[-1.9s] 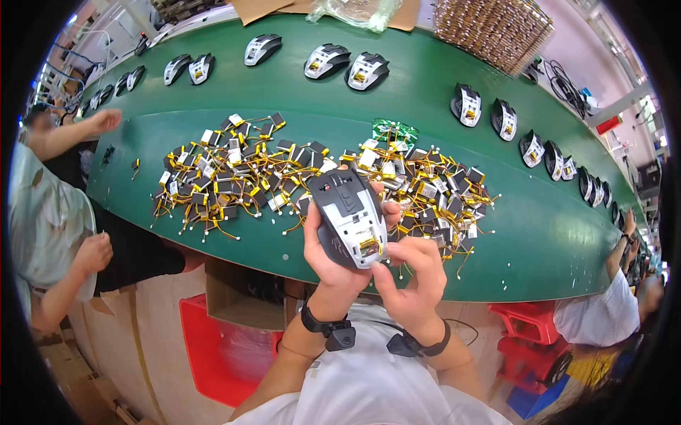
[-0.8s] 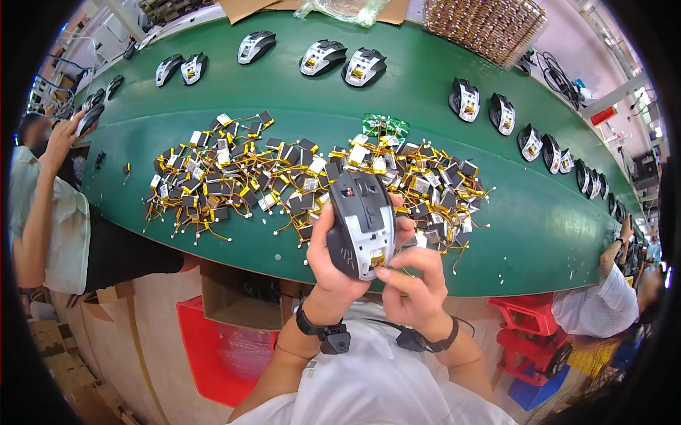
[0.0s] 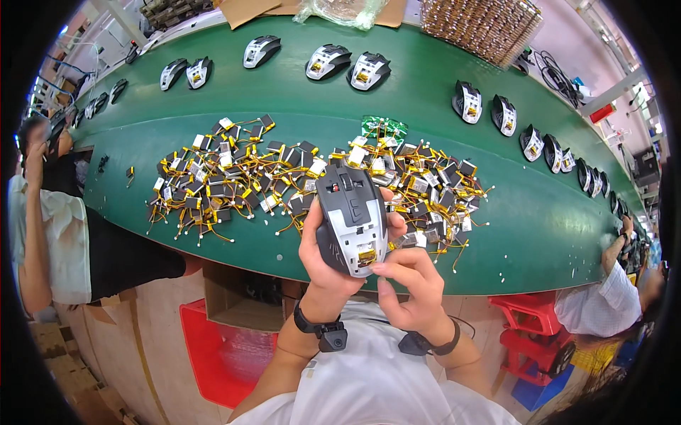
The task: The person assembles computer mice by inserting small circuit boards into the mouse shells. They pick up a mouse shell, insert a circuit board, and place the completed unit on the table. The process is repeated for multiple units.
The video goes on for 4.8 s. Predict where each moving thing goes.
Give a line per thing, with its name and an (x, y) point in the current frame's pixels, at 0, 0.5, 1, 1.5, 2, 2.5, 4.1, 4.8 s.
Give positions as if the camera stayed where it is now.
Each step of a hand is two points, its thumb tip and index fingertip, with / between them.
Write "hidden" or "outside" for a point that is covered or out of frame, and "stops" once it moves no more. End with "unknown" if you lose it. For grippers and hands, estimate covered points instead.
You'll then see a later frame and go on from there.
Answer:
black and silver mouse shell: (351, 220) (379, 219) (384, 205) (433, 96) (464, 90) stops
black and silver mouse shell: (261, 50) (261, 50) (261, 50) (261, 50) (275, 51) (234, 94) (323, 247) (309, 243)
small battery with yellow tape and wires: (366, 255) (400, 249) (400, 236) (439, 107) (472, 99) stops
left hand: (310, 200)/(369, 180) (328, 209)/(368, 178) (330, 184)/(363, 153) (277, 99)/(283, 96) (293, 56)/(266, 47) (223, 100)/(246, 65) (303, 270)/(319, 236) (289, 267)/(311, 233)
right hand: (383, 279)/(373, 265) (390, 259)/(391, 211) (393, 234)/(388, 192) (438, 108)/(455, 117) (475, 192)/(477, 185) (376, 124)/(387, 119) (452, 118)/(449, 129) (456, 119)/(456, 130)

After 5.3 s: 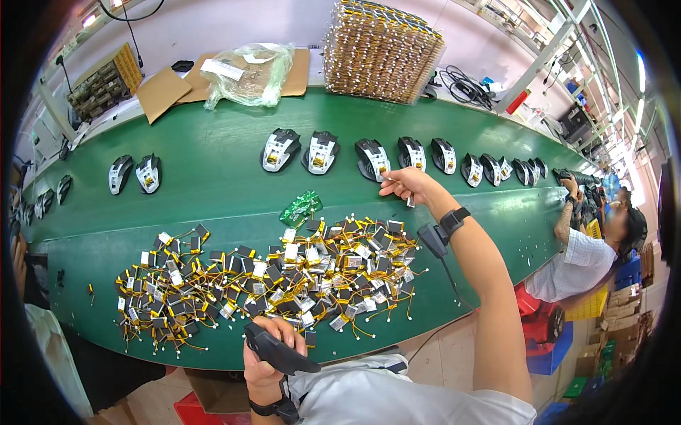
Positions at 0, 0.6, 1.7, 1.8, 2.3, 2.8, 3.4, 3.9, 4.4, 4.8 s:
black and silver mouse shell: (279, 350) (285, 351) (355, 374) (357, 375) (352, 371) (356, 368) (314, 325) (314, 330) (320, 324) (317, 321)
small battery with yellow tape and wires: (411, 201) (412, 197) (360, 332) (363, 335) (374, 332) (377, 335) (375, 338) (359, 313) stops
left hand: (268, 369)/(276, 332) (271, 370)/(279, 332) (341, 347)/(349, 332) (348, 345)/(353, 334) (345, 337)/(346, 338) (346, 338)/(348, 336) (282, 320)/(300, 272) (292, 320)/(294, 271) (290, 307)/(312, 277) (292, 303)/(318, 287)
right hand: (384, 174)/(384, 184) (389, 177)/(386, 185) (340, 305)/(343, 300) (343, 304)/(344, 298) (353, 338)/(353, 327) (356, 337)/(358, 328) (355, 340)/(358, 336) (351, 347)/(349, 340) (375, 347)/(361, 335) (369, 347)/(357, 335)

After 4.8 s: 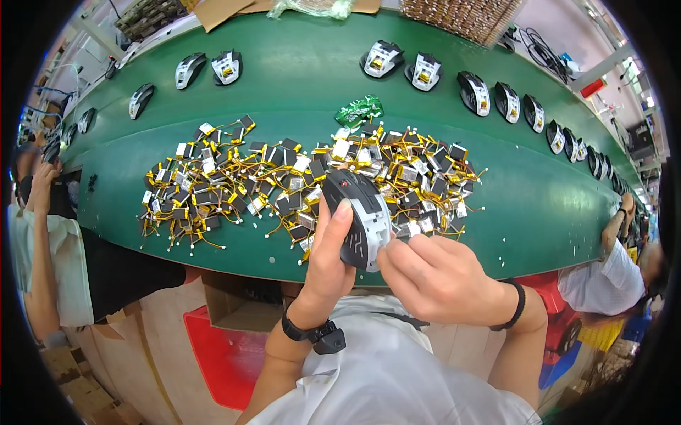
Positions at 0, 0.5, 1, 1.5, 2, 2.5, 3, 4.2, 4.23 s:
black and silver mouse shell: (358, 219) (357, 218) (351, 223) (357, 219) (360, 214) (332, 218) (333, 225) (336, 204) (337, 205)
small battery with yellow tape and wires: (405, 231) (407, 231) hidden hidden hidden (386, 286) (387, 289) hidden hidden
left hand: (332, 202)/(366, 192) (331, 201)/(366, 191) (320, 206)/(351, 181) (336, 209)/(350, 184) (346, 246)/(329, 167) (290, 237)/(315, 163) (308, 256)/(310, 169) (296, 203)/(326, 161) (296, 201)/(328, 161)
right hand: (406, 278)/(398, 258) (408, 276)/(401, 256) (391, 261)/(382, 251) (383, 269)/(380, 257) (391, 258)/(368, 251) (372, 263)/(350, 256) (367, 263)/(355, 271) (374, 251)/(371, 237) (376, 251)/(373, 235)

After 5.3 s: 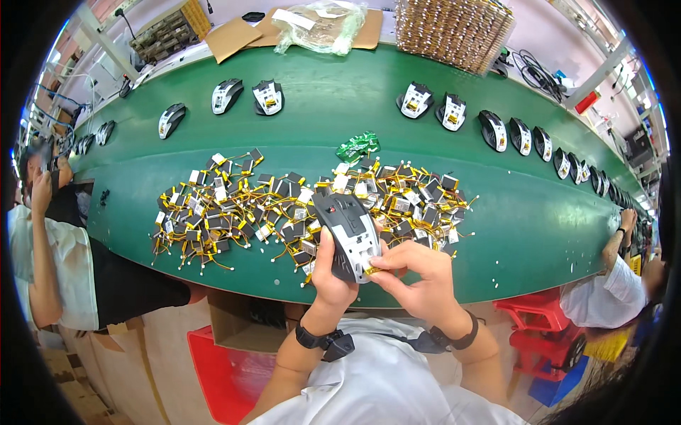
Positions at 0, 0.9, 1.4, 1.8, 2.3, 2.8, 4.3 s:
black and silver mouse shell: (348, 236) (345, 241) (339, 239) (341, 244) (325, 246) (336, 243) (329, 238)
small battery with yellow tape and wires: (371, 267) (378, 266) (358, 264) (362, 269) (359, 264) (360, 268) (342, 264)
left hand: (317, 230)/(360, 212) (315, 250)/(358, 215) (297, 240)/(350, 209) (301, 244)/(351, 210) (295, 265)/(304, 210) (307, 246)/(344, 216) (290, 229)/(331, 207)
right hand: (374, 278)/(374, 262) (381, 263)/(383, 258) (371, 287)/(378, 263) (377, 275)/(386, 267) (367, 271)/(372, 267) (376, 287)/(377, 276) (363, 293)/(351, 270)

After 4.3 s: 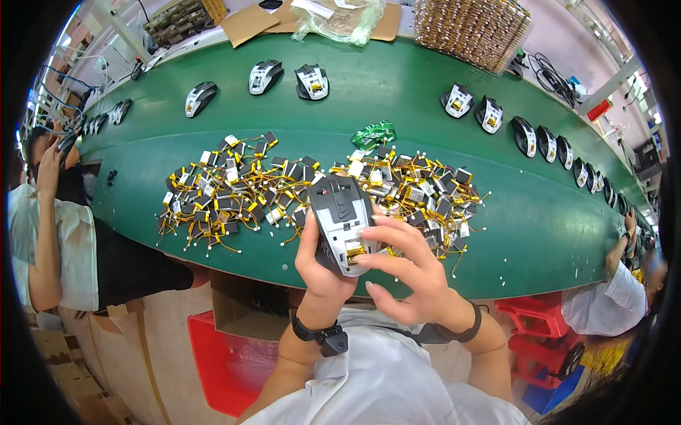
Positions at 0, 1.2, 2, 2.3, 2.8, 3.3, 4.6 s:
black and silver mouse shell: (343, 224) (346, 218) (359, 223) (364, 233) (388, 237) (371, 237) (455, 100)
small battery with yellow tape and wires: (355, 252) (368, 243) (373, 254) (375, 262) (388, 257) (372, 265) hidden
left hand: (303, 213)/(347, 193) (316, 214)/(357, 196) (330, 215)/(372, 201) (333, 219)/(371, 205) (313, 207)/(341, 187) (309, 221)/(330, 206) (353, 252)/(367, 228)
right hand: (374, 283)/(365, 258) (377, 266)/(373, 256) (376, 263)/(369, 196) (381, 290)/(363, 197) (375, 283)/(356, 192) (368, 277)/(339, 196) (461, 116)/(440, 80)

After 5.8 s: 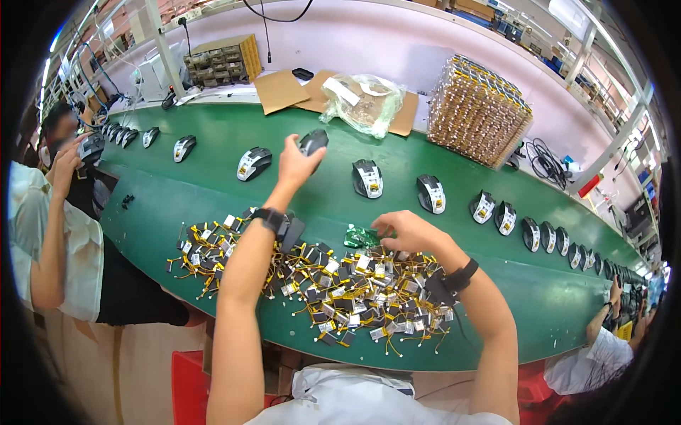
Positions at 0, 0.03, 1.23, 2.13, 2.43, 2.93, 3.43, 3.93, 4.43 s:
black and silver mouse shell: (311, 147) (311, 146) (331, 319) (363, 330) (358, 320) (346, 307) (341, 305) (347, 311) (351, 355)
small battery with yellow tape and wires: hidden hidden (396, 292) (384, 298) (396, 307) (381, 331) (412, 329) (398, 348) (398, 343)
left hand: (323, 153)/(297, 139) (323, 147)/(295, 137) (315, 321)/(338, 302) (363, 339)/(373, 304) (368, 326)/(364, 295) (375, 318)/(339, 272) (361, 310)/(314, 268) (357, 312)/(351, 284) (364, 348)/(373, 339)
right hand: (386, 242)/(376, 229) (389, 241)/(380, 228) (408, 281)/(402, 276) (396, 298)/(394, 295) (415, 289)/(406, 287) (400, 321)/(391, 315) (404, 321)/(406, 321) (377, 343)/(380, 343) (388, 340)/(387, 341)

